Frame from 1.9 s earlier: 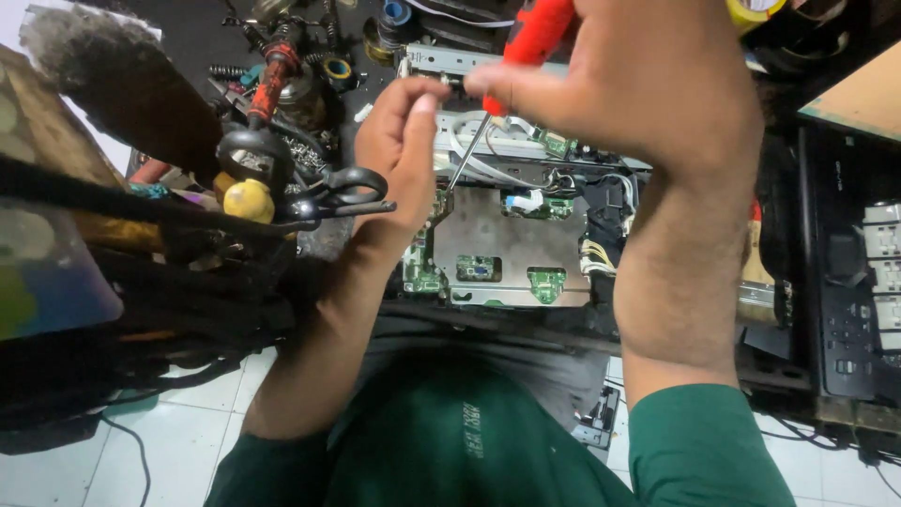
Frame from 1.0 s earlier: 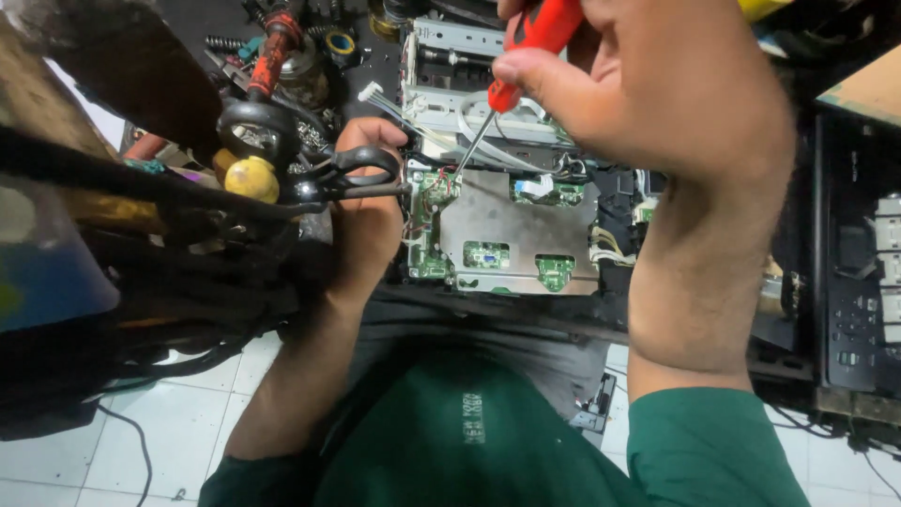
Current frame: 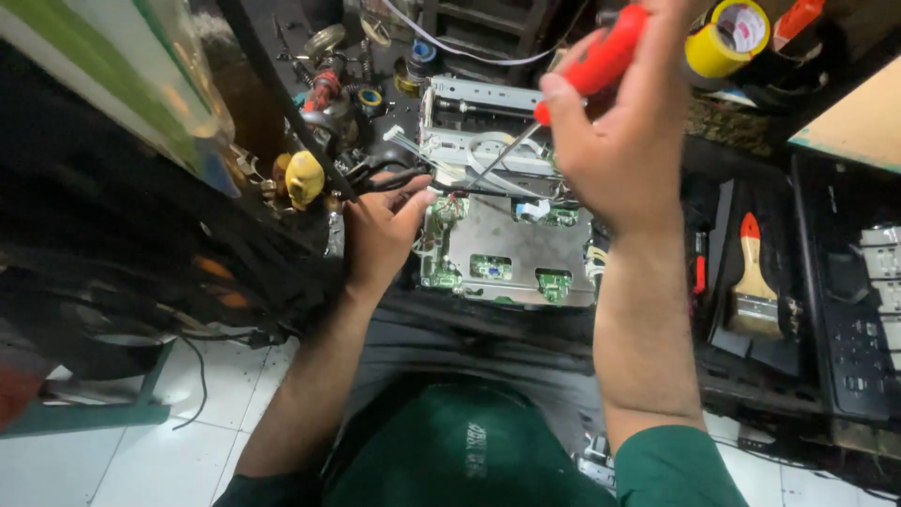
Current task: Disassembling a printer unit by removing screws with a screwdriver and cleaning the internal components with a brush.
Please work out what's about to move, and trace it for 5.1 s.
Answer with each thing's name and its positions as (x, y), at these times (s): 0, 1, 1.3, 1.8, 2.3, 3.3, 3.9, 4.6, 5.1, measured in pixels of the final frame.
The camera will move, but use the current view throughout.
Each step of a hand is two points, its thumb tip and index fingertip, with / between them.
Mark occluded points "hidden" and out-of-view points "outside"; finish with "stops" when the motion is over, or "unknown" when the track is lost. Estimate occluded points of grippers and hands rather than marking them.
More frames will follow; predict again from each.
red-handled screwdriver: (556, 101) (525, 124) (526, 125) (501, 124) (469, 106) (425, 84) (438, 92) (468, 87) (466, 90)
left hand: (430, 192)/(429, 179) (446, 203)/(431, 199) (446, 201)/(433, 199) (445, 202)/(433, 198) (434, 204)/(431, 190) (431, 205)/(430, 194) (426, 174)/(435, 144) (470, 158)/(460, 153) (458, 142)/(464, 152)
right hand: (552, 72)/outside (524, 104)/(595, 21) (524, 99)/(596, 16) (484, 106)/(536, 30) (452, 100)/outside (405, 101)/(408, 51) (421, 99)/(447, 53) (413, 70)/(486, 68) (430, 61)/(493, 56)

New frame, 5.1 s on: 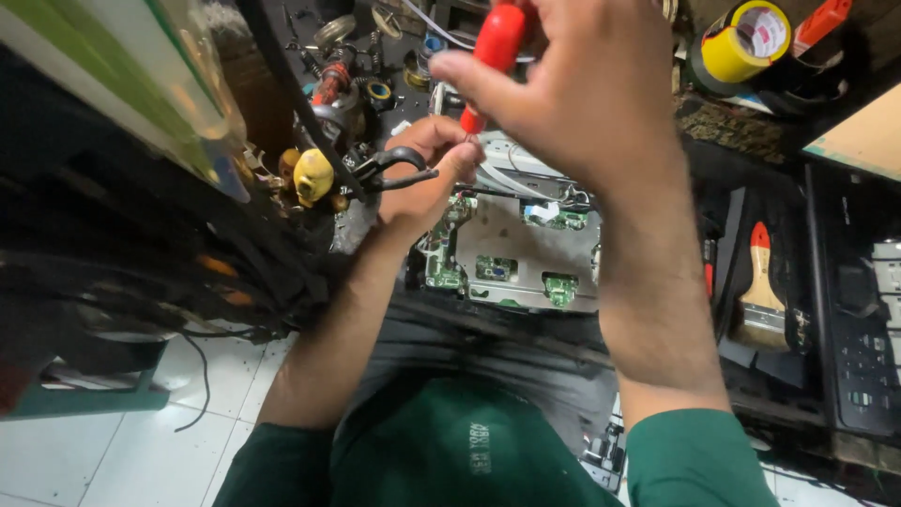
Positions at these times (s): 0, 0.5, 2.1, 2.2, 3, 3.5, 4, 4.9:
red-handled screwdriver: (481, 92) (485, 96) (492, 102) (490, 99) (819, 354) (690, 332) (673, 336) hidden
left hand: (470, 143)/(475, 153) (470, 144)/(482, 156) (480, 151)/(500, 148) (473, 151)/(497, 152) (429, 285)/(405, 210) (423, 296)/(406, 242) (436, 285)/(409, 214) (405, 409)/(379, 352)
right hand: (446, 60)/(511, 58) (486, 62)/(498, 30) (471, 89)/(501, 63) (477, 99)/(471, 70) (824, 394)/(851, 409) (676, 343)/(699, 300) (660, 349)/(700, 299) (632, 417)/(694, 389)

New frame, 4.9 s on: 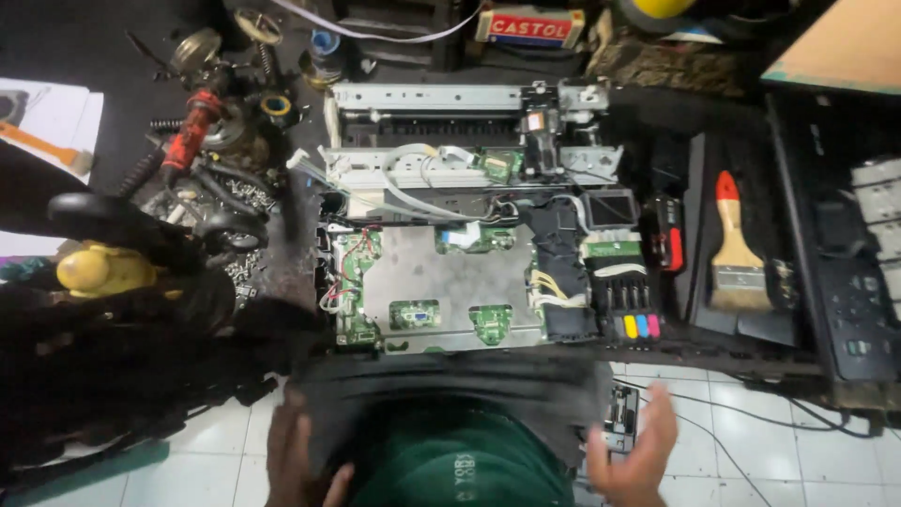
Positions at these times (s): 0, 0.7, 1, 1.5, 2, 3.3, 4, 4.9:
left hand: (344, 465)/(297, 418) (332, 480)/(337, 430) (341, 498)/(339, 433) (343, 469)/(340, 432) (318, 424)/(326, 393) (224, 282)/(290, 233) (246, 225)/(286, 179) (270, 225)/(287, 197)
right hand: (597, 431)/(657, 398) (535, 446)/(533, 431) (537, 433)/(544, 410) (531, 424)/(527, 401) (623, 422)/(636, 392) (712, 336)/(667, 260) (706, 366)/(659, 270) (675, 348)/(643, 280)

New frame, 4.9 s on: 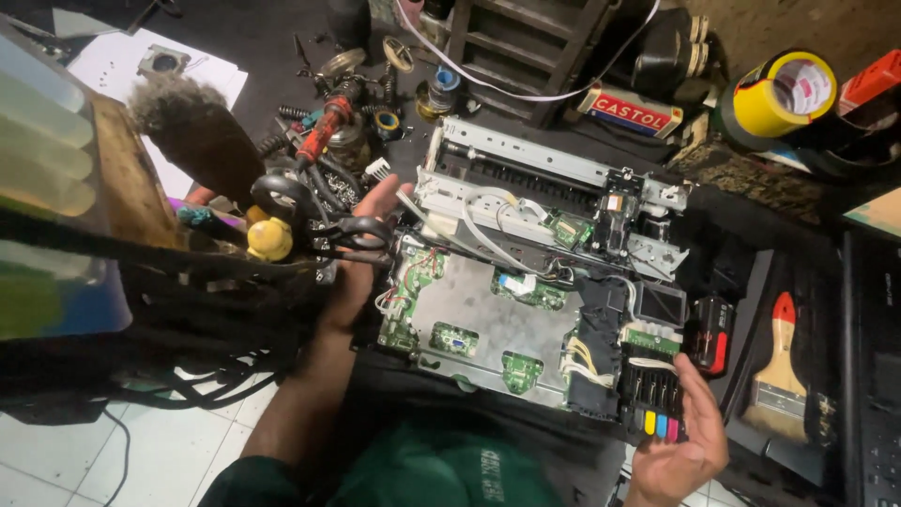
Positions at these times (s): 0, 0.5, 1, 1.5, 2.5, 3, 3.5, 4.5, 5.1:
left hand: (357, 213)/(376, 193) (365, 247)/(378, 223) (371, 344)/(383, 250) (396, 335)/(393, 259) (398, 329)/(397, 251) (393, 333)/(401, 258) (395, 337)/(392, 257) (395, 343)/(392, 268) (392, 342)/(390, 269)
right hand: (701, 452)/(682, 376) (778, 505)/(803, 434) outside (883, 420)/outside (720, 351)/(755, 332) (750, 353)/(766, 328) (751, 417)/(722, 329) (645, 348)/(639, 300) (626, 365)/(632, 305)

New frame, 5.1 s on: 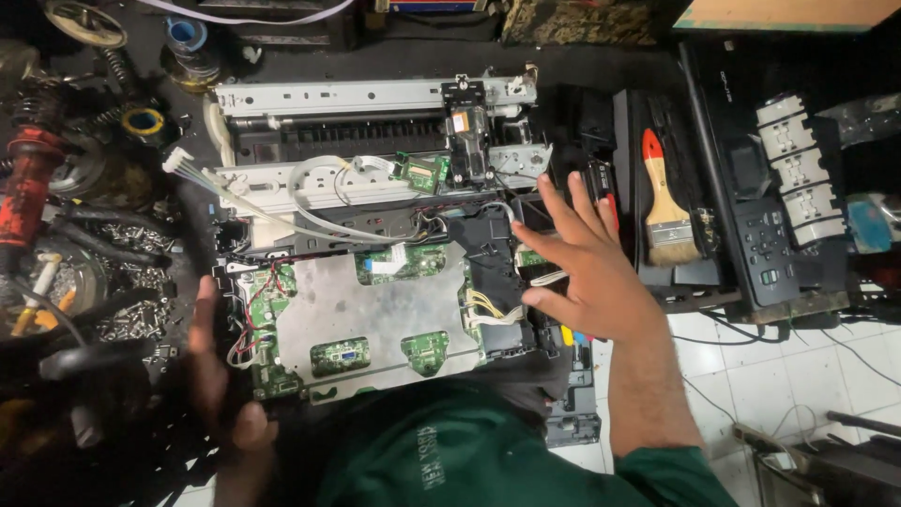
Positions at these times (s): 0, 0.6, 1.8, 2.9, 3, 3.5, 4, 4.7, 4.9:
left hand: (250, 408)/(195, 334) (245, 412)/(203, 305) (243, 412)/(203, 309) (247, 409)/(202, 305) (249, 408)/(202, 306) (261, 401)/(196, 319) (254, 401)/(202, 303) (239, 410)/(194, 337) (239, 411)/(208, 309)
right hand: (525, 291)/(510, 227) (510, 288)/(508, 227) (559, 343)/(562, 318) (469, 337)/(462, 302) (475, 318)/(465, 303) (461, 303)/(466, 304) (459, 300)/(465, 305) (635, 230)/(658, 210) (646, 214)/(671, 186)

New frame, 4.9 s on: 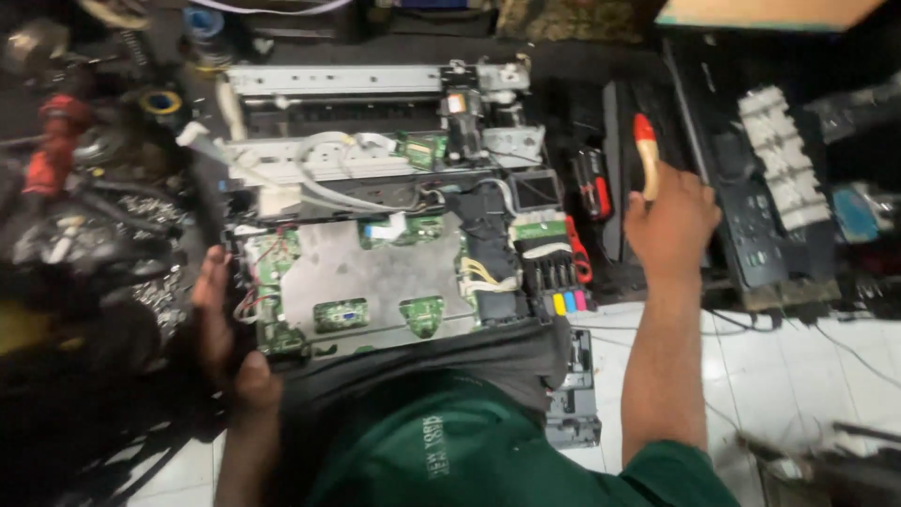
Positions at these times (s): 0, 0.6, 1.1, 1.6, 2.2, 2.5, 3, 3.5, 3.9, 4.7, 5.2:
wooden paintbrush with red tip: (652, 172) (647, 252) (512, 350) (363, 406) (441, 340) (359, 341) (343, 380) (325, 337) (248, 358) (251, 285) (231, 289)
left hand: (249, 353)/(222, 263) (244, 358)/(202, 280) (261, 357)/(202, 271) (255, 358)/(205, 274) (267, 375)/(197, 321) (257, 358)/(185, 314) (262, 357)/(197, 310) (257, 362)/(189, 314) (314, 369)/(158, 320) (315, 352)/(195, 312) (305, 354)/(191, 320)
right hand: (636, 198)/(659, 170) (643, 238)/(653, 238) (461, 359)/(456, 341) (345, 410)/(350, 388) (423, 348)/(411, 347) (335, 340)/(320, 314) (324, 380)/(310, 363) (306, 347)/(285, 343) (242, 378)/(256, 358) (246, 303)/(254, 294) (249, 308)/(257, 299)

